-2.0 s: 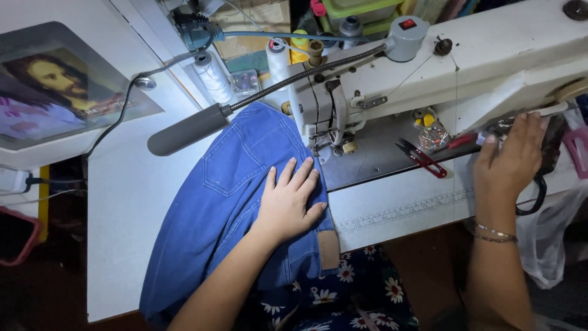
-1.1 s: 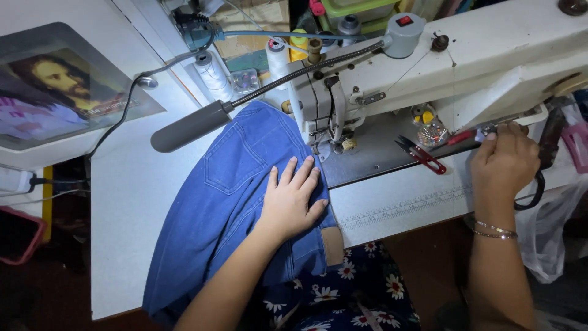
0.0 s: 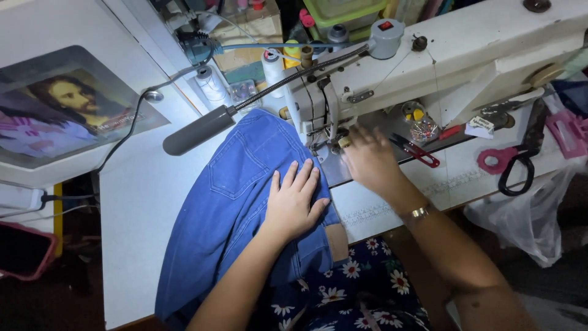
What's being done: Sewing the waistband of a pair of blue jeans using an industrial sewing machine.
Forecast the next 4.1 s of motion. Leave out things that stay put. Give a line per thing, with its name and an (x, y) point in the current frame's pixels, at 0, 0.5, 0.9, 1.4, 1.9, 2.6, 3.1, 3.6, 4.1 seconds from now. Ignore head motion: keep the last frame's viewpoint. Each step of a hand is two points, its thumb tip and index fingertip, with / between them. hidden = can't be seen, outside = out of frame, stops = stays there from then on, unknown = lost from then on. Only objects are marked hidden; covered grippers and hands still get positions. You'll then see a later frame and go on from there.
blue jeans: (241, 211) (238, 212) (238, 210) (237, 207) (236, 201) (233, 199) (233, 204) (225, 212) (227, 208)
left hand: (325, 199)/(317, 170) (318, 195)/(316, 169) (319, 193)/(315, 166) (319, 190)/(315, 163) (315, 181)/(308, 156) (311, 170)/(304, 146) (308, 164)/(304, 147) (323, 124)/(316, 112) (314, 131)/(320, 122)
right hand: (342, 157)/(343, 145) (339, 211)/(322, 201) (340, 219)/(325, 211) (341, 217)/(327, 206) (336, 206)/(323, 196) (331, 197)/(318, 183) (332, 195)/(319, 182) (334, 198)/(319, 189) (340, 198)/(320, 182)

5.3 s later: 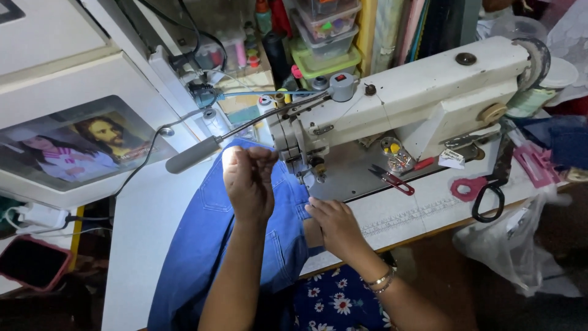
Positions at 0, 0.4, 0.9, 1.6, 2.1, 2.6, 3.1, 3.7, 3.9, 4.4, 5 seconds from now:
blue jeans: (222, 234) (221, 230) (219, 231) (222, 228) (218, 224) (218, 225) (215, 225) (229, 228) stops
left hand: (238, 151)/(248, 157) (278, 162)/(279, 157) (276, 173)/(282, 174) (278, 152)/(285, 146) (282, 146)/(289, 146) (277, 153)/(282, 153) (261, 176)/(264, 178) (269, 171)/(280, 161) (279, 160)/(290, 153) (288, 162)/(289, 166) (224, 198)/(226, 199)
right hand: (322, 223)/(306, 209) (323, 223)/(306, 208) (325, 220)/(306, 206) (318, 223)/(305, 206) (316, 220)/(302, 209) (314, 221)/(305, 213) (324, 223)/(304, 205) (306, 201)/(304, 190) (313, 209)/(309, 199) (324, 216)/(319, 206) (299, 173)/(288, 165)

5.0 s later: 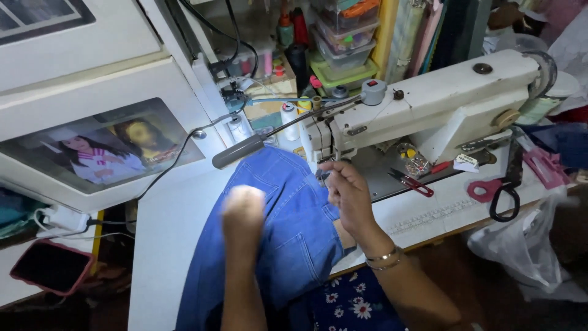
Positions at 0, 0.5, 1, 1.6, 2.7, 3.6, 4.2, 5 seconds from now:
gray gooseneck lamp: (238, 152) (240, 154) (247, 161) (246, 167) stops
left hand: (260, 198)/(261, 200) (261, 155)/(246, 144) (255, 160)/(242, 148) (327, 166)/(307, 166) (313, 183)/(310, 185) (314, 186)/(312, 188) (349, 204)/(349, 205) (362, 214)/(363, 216)
right hand: (333, 174)/(323, 166) (323, 178)/(316, 172) (324, 180)/(320, 177) (334, 187)/(332, 184) (333, 184)/(340, 179) (328, 181)/(333, 180) (362, 218)/(364, 223) (404, 194)/(401, 189)

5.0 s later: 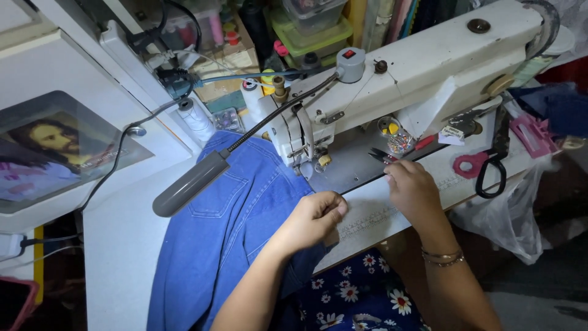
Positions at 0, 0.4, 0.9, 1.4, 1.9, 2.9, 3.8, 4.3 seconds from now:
red thread snips: (390, 161) (386, 165) (384, 181) (358, 209) (367, 195) (387, 177) stops
left hand: (344, 212)/(345, 213) (350, 221)/(352, 225) (340, 204)/(342, 207) (338, 202)/(342, 204) (335, 211)/(336, 211) (289, 170)/(292, 171) (287, 167)/(286, 172) (285, 168)/(284, 173)
right hand: (389, 178)/(385, 172) (392, 174)/(390, 168) (391, 183)/(388, 184) (351, 210)/(357, 218) (362, 196)/(362, 200) (309, 168)/(323, 155) (309, 174)/(318, 176) (301, 167)/(307, 160)

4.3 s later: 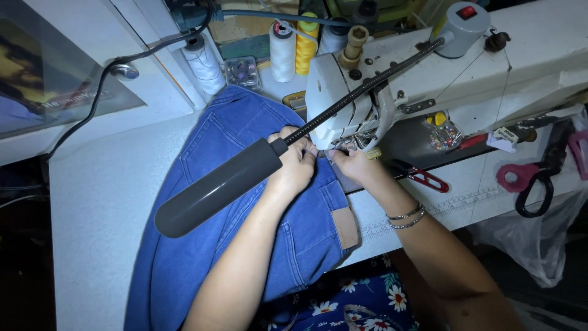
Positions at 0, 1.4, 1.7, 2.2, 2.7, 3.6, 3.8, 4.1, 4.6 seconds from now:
left hand: (311, 150)/(309, 156) (315, 150)/(311, 157) (315, 150)/(311, 156) (316, 149)/(311, 156) (317, 150)/(314, 155) (314, 151)/(315, 155) (314, 151)/(315, 155) (314, 150)/(314, 154) (295, 140)/(288, 133)
right hand: (325, 148)/(331, 140) (328, 154)/(330, 140) (327, 155)/(331, 141) (318, 149)/(328, 142) (323, 149)/(332, 145) (325, 149)/(334, 159) (323, 146)/(332, 158) (324, 151)/(335, 163) (363, 134)/(361, 126)

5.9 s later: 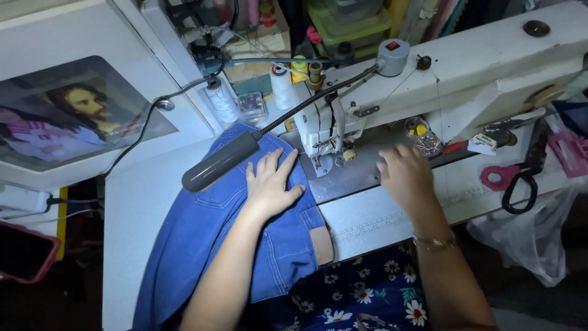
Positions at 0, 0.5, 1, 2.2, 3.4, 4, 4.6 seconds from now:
blue jeans: (225, 221) (225, 222) (218, 225) (213, 228) (204, 230) (237, 225) (230, 200)
red thread snips: hidden (370, 185) (309, 167) (291, 231) (284, 184) (344, 193) outside
left hand: (302, 189)/(295, 153) (283, 180)/(292, 160) (276, 185)/(279, 169) (279, 161)/(279, 159) (276, 160)/(268, 151) (271, 161)/(271, 158) (293, 180)/(284, 158)
right hand: (380, 165)/(382, 156) (379, 189)/(375, 181) (311, 181)/(315, 178) (292, 241)/(292, 211) (289, 189)/(293, 176) (331, 186)/(329, 193) outside

